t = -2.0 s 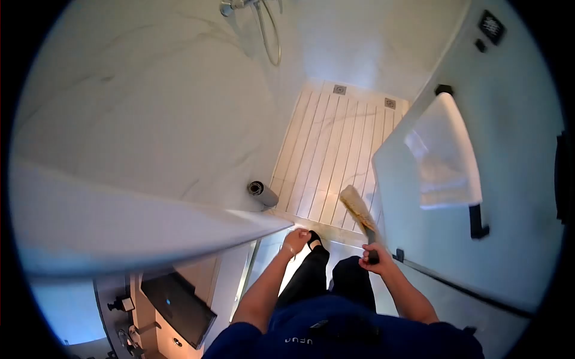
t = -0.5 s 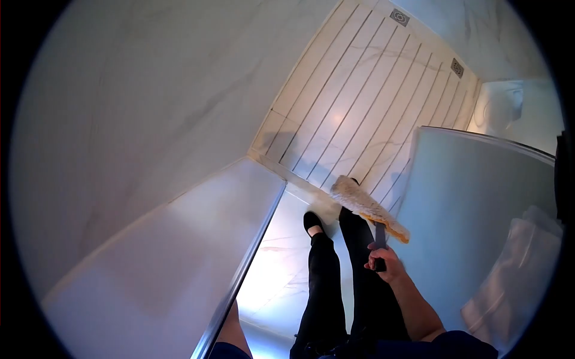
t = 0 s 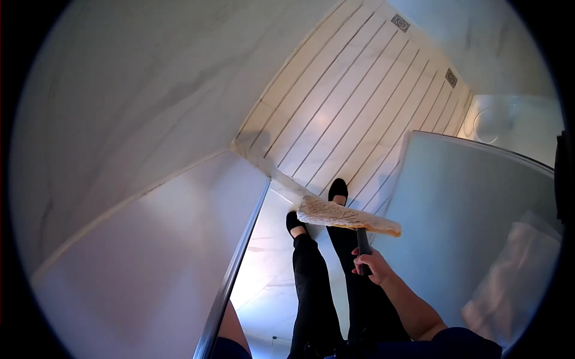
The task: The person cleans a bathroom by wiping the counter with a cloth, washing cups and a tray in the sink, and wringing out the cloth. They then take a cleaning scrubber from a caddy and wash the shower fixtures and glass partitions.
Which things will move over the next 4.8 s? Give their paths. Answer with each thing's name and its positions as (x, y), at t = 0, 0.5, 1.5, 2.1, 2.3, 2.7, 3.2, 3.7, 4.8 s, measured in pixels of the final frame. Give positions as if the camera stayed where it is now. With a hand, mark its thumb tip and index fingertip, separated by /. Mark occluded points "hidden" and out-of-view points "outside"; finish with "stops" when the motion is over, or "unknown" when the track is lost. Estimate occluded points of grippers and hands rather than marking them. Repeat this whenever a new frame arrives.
fluffy T-shaped scrubber with black handle: (353, 220) (546, 135) hidden hidden hidden hidden hidden hidden hidden
left hand: (251, 257)/(256, 251) (257, 296)/(246, 286) (233, 29)/(230, 31) (298, 34)/(288, 40) (299, 56)/(290, 54) (331, 48)/(317, 44) (320, 74)/(314, 79) (318, 56)/(312, 63) outside
right hand: (357, 259)/(355, 253) (527, 231)/(524, 209) unknown

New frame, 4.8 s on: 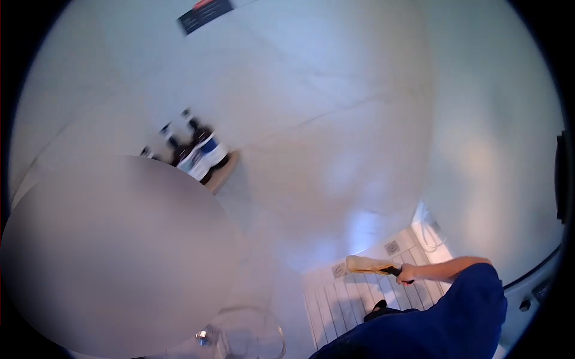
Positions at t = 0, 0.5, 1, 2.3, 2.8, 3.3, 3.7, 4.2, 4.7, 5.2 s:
fluffy T-shaped scrubber with black handle: (372, 266) hidden hidden hidden outside (493, 147) (482, 227) (482, 290) (422, 194) (438, 210)

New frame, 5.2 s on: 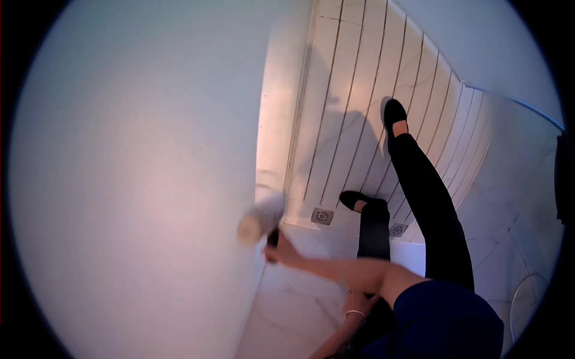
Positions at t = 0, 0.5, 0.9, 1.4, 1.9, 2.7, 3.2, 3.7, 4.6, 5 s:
fluffy T-shaped scrubber with black handle: (262, 222) (391, 35) (501, 69) hidden hidden hidden hidden hidden hidden hidden
left hand: (376, 294)/(358, 286) (397, 276)/(359, 270) (390, 276)/(362, 271) (378, 262)/(367, 252) unknown
right hand: (264, 249)/(269, 227) (396, 73)/(402, 68) (497, 91)/(499, 85) unknown

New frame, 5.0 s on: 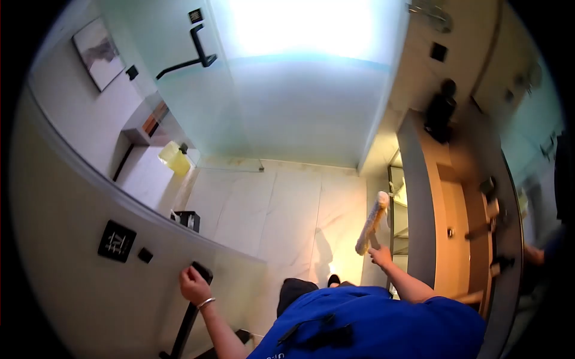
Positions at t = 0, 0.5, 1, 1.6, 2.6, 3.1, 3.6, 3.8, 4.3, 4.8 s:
fluffy T-shaped scrubber with black handle: (373, 223) (291, 159) (297, 148) (300, 140) (314, 134) (260, 44) outside outside outside (250, 38)
frosted door with black handle and pull sign: (130, 265) (197, 291) (249, 239) stops
clear glass door with black handles: (193, 76) (193, 76) (193, 76) (193, 76) (193, 76) (193, 76) (193, 76) (193, 76) (167, 25) (179, 39)
right hand: (369, 250)/(372, 251) (301, 174)/(304, 175) unknown

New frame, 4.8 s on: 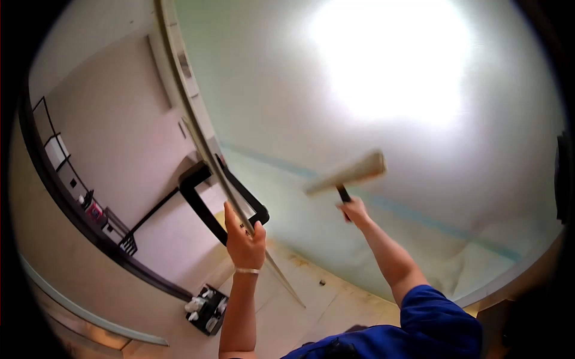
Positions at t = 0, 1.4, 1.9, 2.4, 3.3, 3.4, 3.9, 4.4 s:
fluffy T-shaped scrubber with black handle: (346, 175) hidden hidden (420, 293) (481, 274) (460, 278) (364, 268) (391, 255)
clear glass door with black handles: (207, 166) hidden hidden (216, 262) (202, 262) (192, 260) (187, 246) (195, 254)

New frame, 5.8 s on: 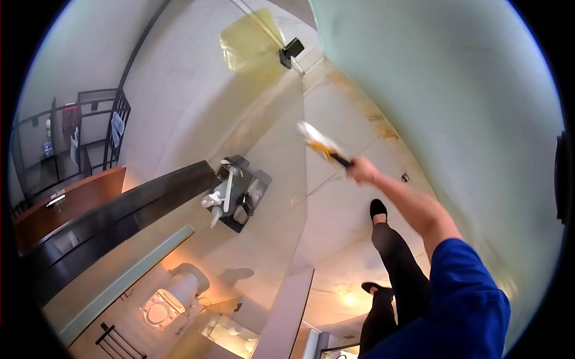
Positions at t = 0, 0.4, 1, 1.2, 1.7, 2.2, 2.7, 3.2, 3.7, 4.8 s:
fluffy T-shaped scrubber with black handle: hidden hidden (267, 80) (268, 235) (317, 334) (322, 342) (335, 327) (310, 134) (329, 169) (220, 220)
clear glass door with black handles: hidden hidden (174, 194) (166, 207) (111, 341) hidden (447, 109) stops

